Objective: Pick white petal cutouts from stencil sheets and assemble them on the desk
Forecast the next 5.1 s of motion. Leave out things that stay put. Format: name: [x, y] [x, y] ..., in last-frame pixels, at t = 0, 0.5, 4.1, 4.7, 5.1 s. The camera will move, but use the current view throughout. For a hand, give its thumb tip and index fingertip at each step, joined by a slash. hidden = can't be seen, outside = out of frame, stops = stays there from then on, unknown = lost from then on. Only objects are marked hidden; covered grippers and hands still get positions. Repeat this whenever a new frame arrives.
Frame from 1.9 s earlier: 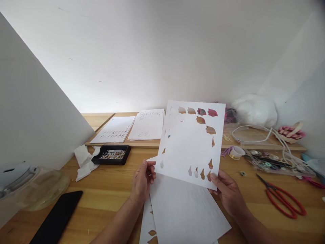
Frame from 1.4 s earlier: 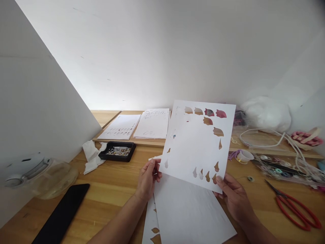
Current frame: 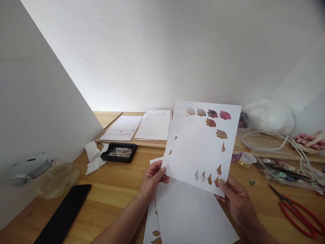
white stencil sheet with petal and leaf cutouts: [200, 146] [202, 146] [122, 127] stops
left hand: [165, 167]/[166, 163] [165, 167]/[166, 162] [129, 132]/[128, 131] [138, 135]/[135, 133] [135, 129]/[133, 129]

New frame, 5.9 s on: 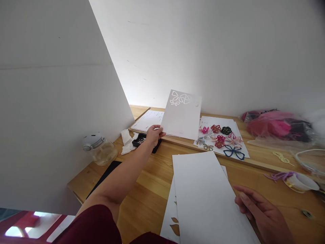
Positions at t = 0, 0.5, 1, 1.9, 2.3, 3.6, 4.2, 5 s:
white stencil sheet with butterfly and flower cutouts: [182, 115] [193, 149] [194, 165] [212, 153] [215, 152] [210, 157] [209, 160] [207, 161]
left hand: [165, 127]/[160, 127] [170, 159]/[165, 156] [174, 195]/[170, 180] [184, 186]/[180, 167] [182, 176]/[180, 169] [184, 170]/[186, 162] stops
right hand: [240, 194]/[234, 187] [244, 194]/[236, 186] [237, 196]/[225, 186] [246, 197]/[242, 187] [244, 195]/[243, 187] [244, 192]/[241, 184] [243, 193]/[240, 186] [244, 195]/[238, 187]

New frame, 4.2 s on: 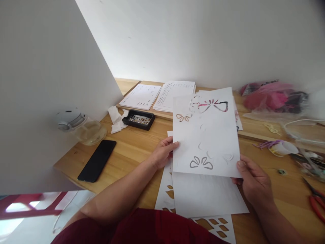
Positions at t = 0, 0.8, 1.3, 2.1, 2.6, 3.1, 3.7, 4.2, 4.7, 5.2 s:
left hand: [180, 144]/[182, 139] [181, 143]/[181, 138] [179, 141]/[181, 138] [180, 143]/[183, 136] [178, 140]/[181, 137] [177, 140]/[179, 138] [177, 139]/[179, 139] [177, 140]/[180, 139] [181, 147]/[183, 140] [183, 152]/[185, 142]

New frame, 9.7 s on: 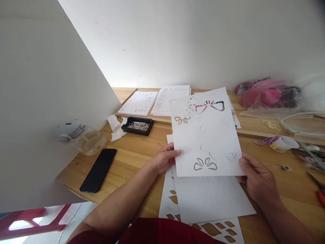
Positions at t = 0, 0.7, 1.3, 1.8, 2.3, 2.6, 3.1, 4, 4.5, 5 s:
left hand: [181, 151]/[183, 146] [181, 149]/[183, 146] [180, 150]/[183, 147] [184, 157]/[186, 150] [186, 160]/[188, 150] [186, 160]/[188, 151] [188, 162]/[189, 154] [184, 155]/[186, 150] stops

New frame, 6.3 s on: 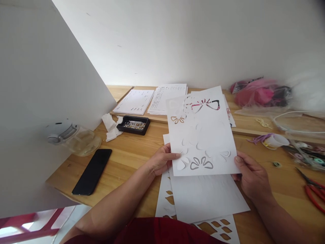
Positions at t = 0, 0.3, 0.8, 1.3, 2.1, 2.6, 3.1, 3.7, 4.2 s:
left hand: [183, 156]/[182, 146] [183, 157]/[183, 147] [182, 157]/[182, 147] [182, 157]/[182, 146] [181, 152]/[182, 145] [181, 152]/[182, 145] [181, 152]/[181, 145] [170, 138]/[177, 145] [173, 141]/[176, 146]

